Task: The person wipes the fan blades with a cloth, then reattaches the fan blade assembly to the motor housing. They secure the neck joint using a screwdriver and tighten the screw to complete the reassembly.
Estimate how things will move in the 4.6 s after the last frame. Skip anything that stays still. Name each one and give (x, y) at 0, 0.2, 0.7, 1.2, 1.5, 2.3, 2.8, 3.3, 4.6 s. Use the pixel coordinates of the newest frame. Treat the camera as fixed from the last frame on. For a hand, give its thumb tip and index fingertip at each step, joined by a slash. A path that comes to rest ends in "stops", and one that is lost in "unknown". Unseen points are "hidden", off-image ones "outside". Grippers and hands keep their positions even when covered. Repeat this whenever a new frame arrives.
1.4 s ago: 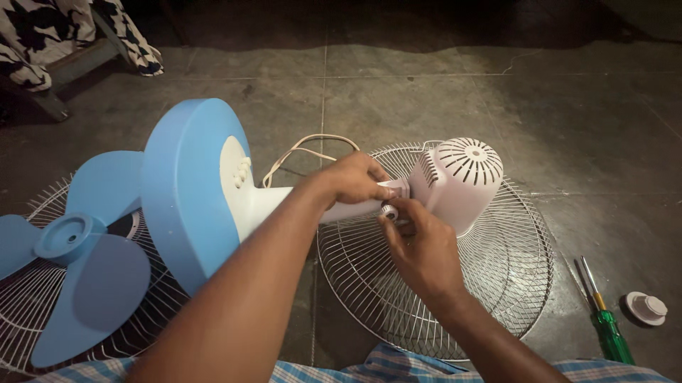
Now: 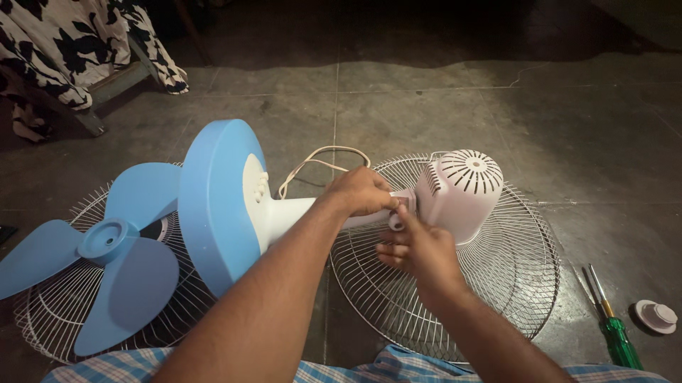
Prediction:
left hand: (401, 207)/(389, 198) (402, 206)/(387, 202) (406, 209)/(387, 204) (403, 205)/(385, 203) (396, 197)/(387, 196) (398, 199)/(387, 199) (396, 198)/(385, 200) (397, 195)/(385, 198) (389, 225)/(390, 196)
right hand: (405, 214)/(391, 226) (405, 212)/(389, 222) (390, 222)/(402, 222) (408, 209)/(390, 228) (394, 217)/(389, 234) (400, 222)/(395, 233) (395, 239)/(399, 223) (398, 216)/(388, 240) (381, 240)/(397, 252)

